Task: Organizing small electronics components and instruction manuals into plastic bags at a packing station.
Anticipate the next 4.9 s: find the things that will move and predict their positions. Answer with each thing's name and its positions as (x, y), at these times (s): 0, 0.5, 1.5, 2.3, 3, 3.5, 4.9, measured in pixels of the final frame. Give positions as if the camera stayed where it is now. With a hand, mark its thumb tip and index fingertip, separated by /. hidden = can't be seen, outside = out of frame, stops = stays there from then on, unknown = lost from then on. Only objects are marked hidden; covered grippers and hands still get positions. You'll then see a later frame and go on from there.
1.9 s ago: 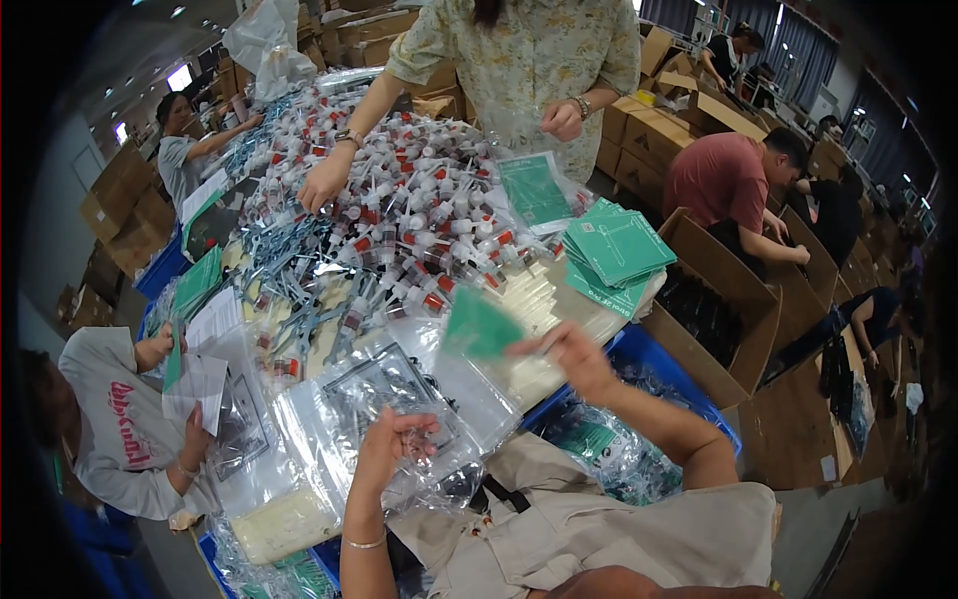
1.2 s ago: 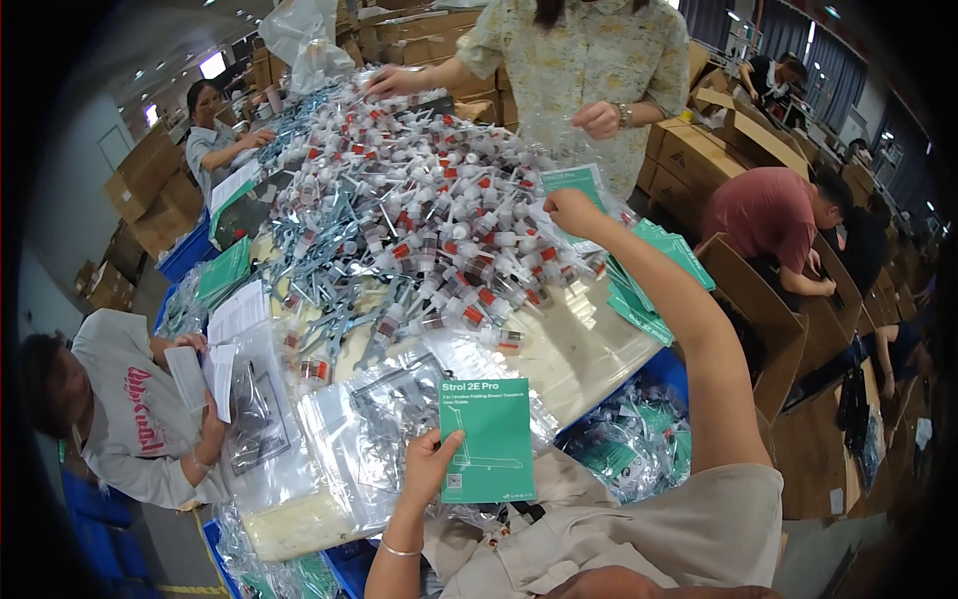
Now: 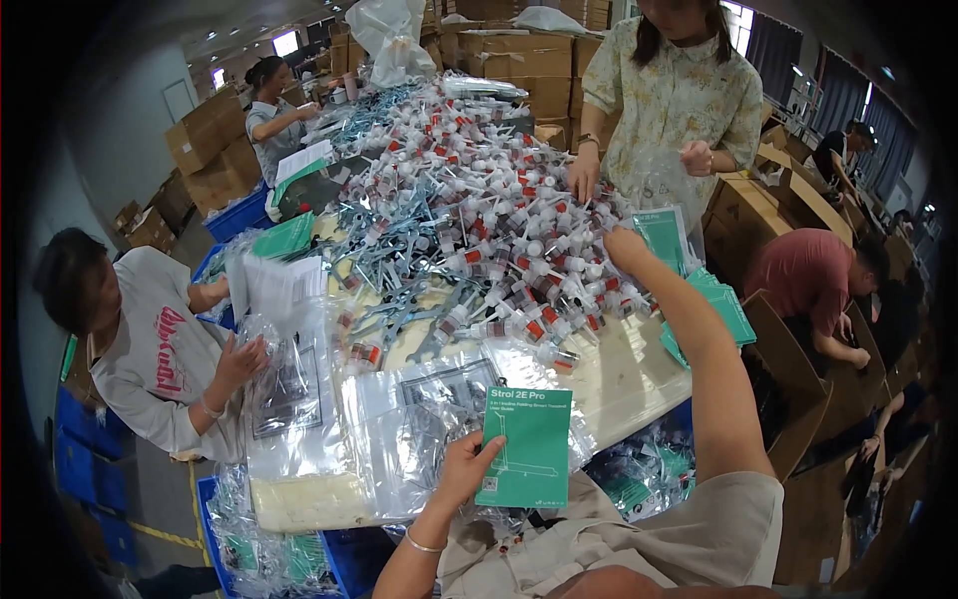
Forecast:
green Strol 2E Pro manual: (524, 448) (524, 444) (529, 446) (511, 449) (511, 451) (504, 448) (493, 421)
stack of white instruction sheets: hidden (639, 189) (636, 368) (619, 363) (648, 414) (608, 389) (608, 395)
left hand: (500, 441)/(503, 440) (498, 438)/(502, 435) (501, 437)/(507, 437) (482, 442)/(488, 438) (481, 444)/(487, 440) (477, 442)/(483, 438) (450, 422)/(465, 421)
right hand: (611, 246)/(611, 245) (658, 155)/(647, 144) (599, 314)/(609, 318) (632, 403)/(669, 367) (689, 431)/(689, 419) (661, 414)/(678, 396) (674, 402)/(672, 392)

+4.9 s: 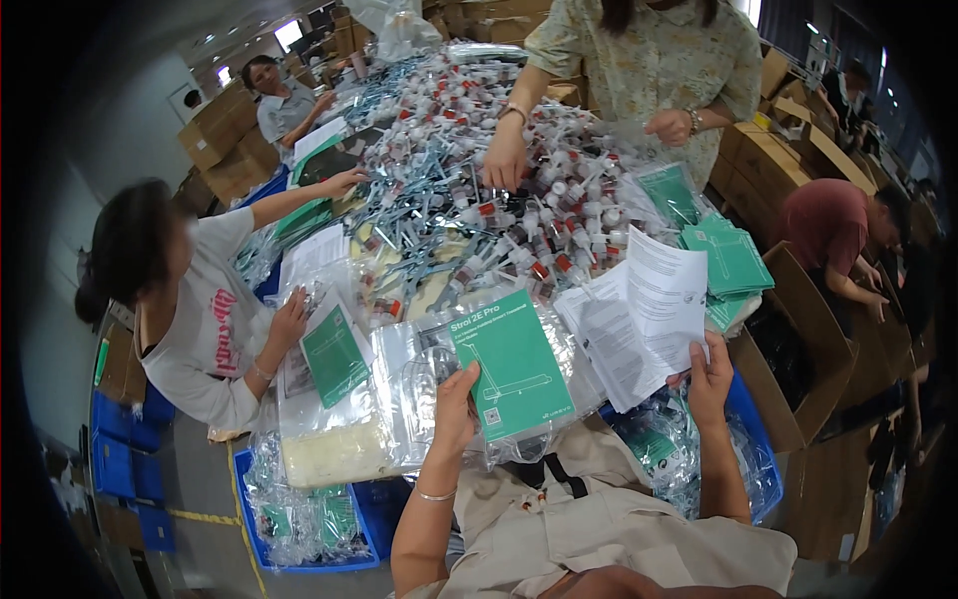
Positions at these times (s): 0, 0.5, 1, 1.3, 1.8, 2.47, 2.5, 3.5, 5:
green Strol 2E Pro manual: (510, 365) (493, 372) (533, 365) (549, 354) (515, 368) (375, 502) (406, 531) (397, 515) (378, 527)
single white instruction sheet: (665, 299) (527, 317) (548, 314) (574, 302) (556, 315) (362, 532) (361, 539) (369, 489) (377, 516)
clear plastic bag: (427, 374) (427, 374) (427, 374) (453, 392) (381, 515) (376, 575) (371, 573) (392, 520) (389, 519)
left hand: (469, 367)/(484, 366) (453, 374)/(466, 385) (495, 365)/(489, 372) (471, 389)/(466, 379) (351, 510)/(333, 466) (367, 598)/(334, 571) (366, 595)/(332, 567) (438, 523)/(402, 474) (371, 536)/(331, 492)
right hand: (689, 344)/(687, 335) (576, 374)/(566, 353) (581, 390)/(571, 390) (596, 375)/(596, 375) (573, 365)/(567, 348) (419, 498)/(388, 505) (416, 501)/(386, 510) (437, 480)/(432, 482) (424, 445)/(424, 441)

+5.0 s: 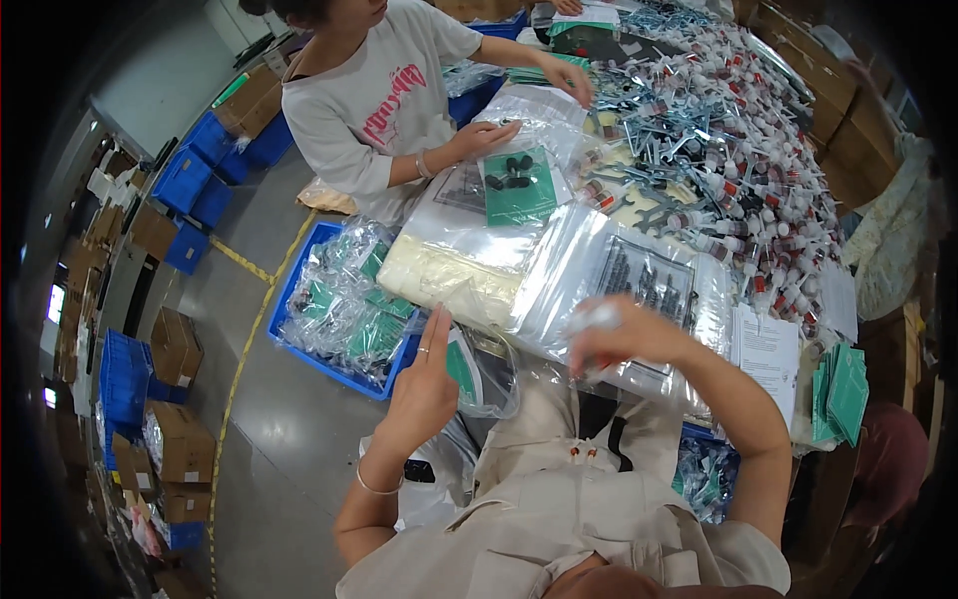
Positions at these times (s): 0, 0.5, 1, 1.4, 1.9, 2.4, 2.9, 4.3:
green Strol 2E Pro manual: (461, 374) (480, 392) (476, 385) (471, 375) (472, 376) (466, 377) stops
small white and red plastic component: (594, 317) (478, 373) (488, 376) (479, 366) (484, 369) (471, 368) (472, 367) (454, 355)
small metal wrench: hidden hidden hidden hidden (647, 181) (679, 160) (693, 166) hidden
left hand: (444, 378)/(446, 310) (436, 391)/(444, 326) (435, 388)/(432, 335) (431, 382)/(429, 331) (432, 386)/(427, 336) (428, 386)/(422, 341) (426, 386)/(420, 340) (439, 395)/(434, 335)
right hand: (588, 335)/(579, 330) (491, 357)/(482, 344) (699, 173)/(699, 169) (710, 158)/(707, 150) (664, 213)/(658, 204) (687, 176)/(687, 175) (696, 159)/(699, 168) (487, 368)/(493, 351)

